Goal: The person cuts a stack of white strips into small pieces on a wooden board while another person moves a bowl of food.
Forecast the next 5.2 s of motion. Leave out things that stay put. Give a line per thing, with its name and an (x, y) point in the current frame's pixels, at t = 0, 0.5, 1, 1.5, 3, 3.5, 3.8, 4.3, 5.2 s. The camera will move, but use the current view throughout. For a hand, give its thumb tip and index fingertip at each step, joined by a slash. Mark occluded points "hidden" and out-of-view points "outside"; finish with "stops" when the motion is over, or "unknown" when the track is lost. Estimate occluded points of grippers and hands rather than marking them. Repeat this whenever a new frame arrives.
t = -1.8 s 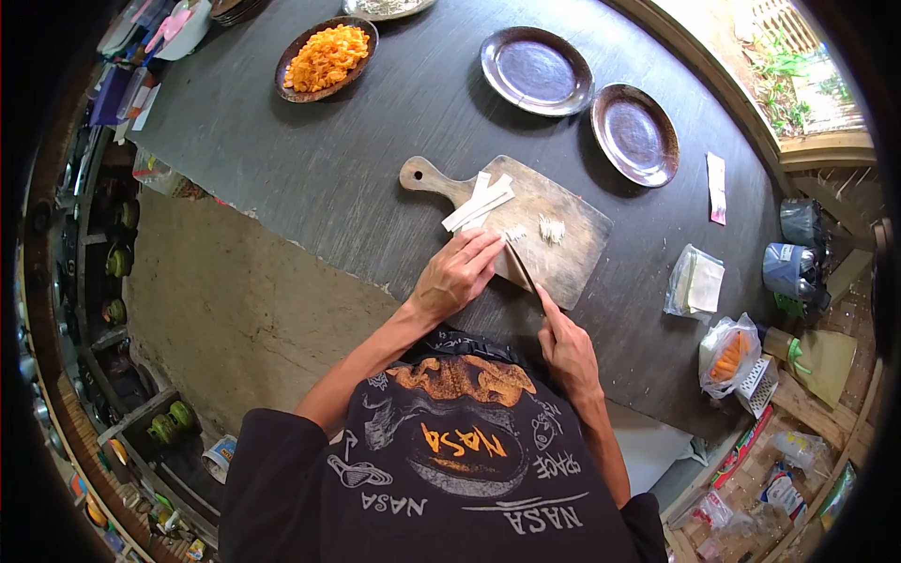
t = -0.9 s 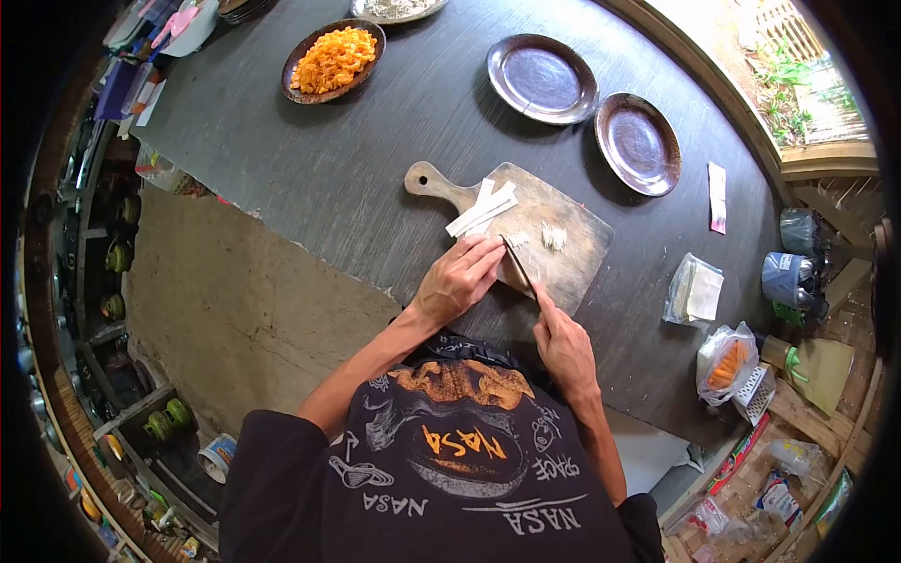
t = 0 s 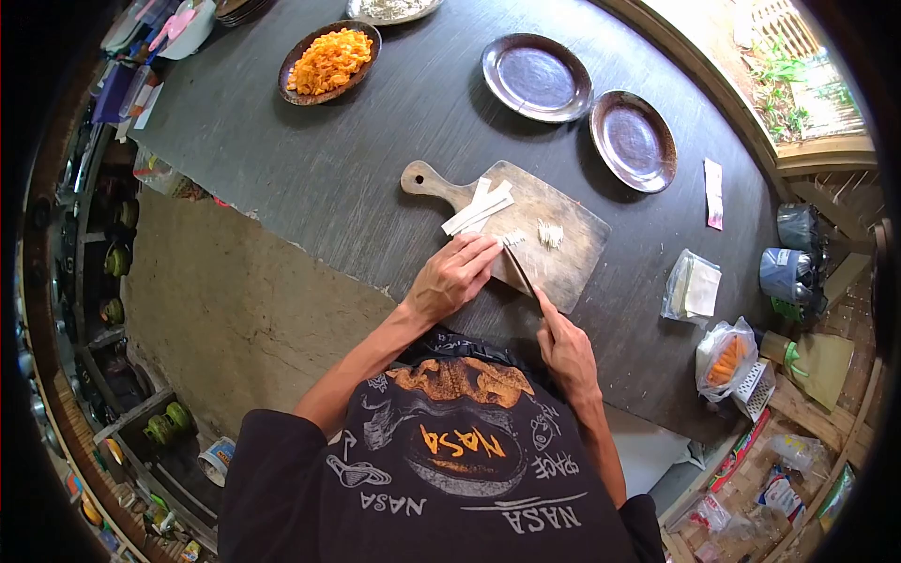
kitchen knife: (520, 272) (521, 273) (520, 271) (514, 264) (522, 270) (535, 267) (550, 258) (531, 257) (535, 264)
stack of white strips: (501, 243) (500, 243) (501, 243) (499, 243) (496, 245) (502, 244) (512, 236) (517, 228) (518, 231)
left hand: (488, 263)/(498, 242) (488, 262)/(496, 240) (488, 261)/(497, 240) (488, 262)/(497, 242) (480, 270)/(492, 245) (488, 264)/(501, 245) (495, 255)/(513, 237) (503, 249)/(518, 232) (501, 251)/(519, 231)

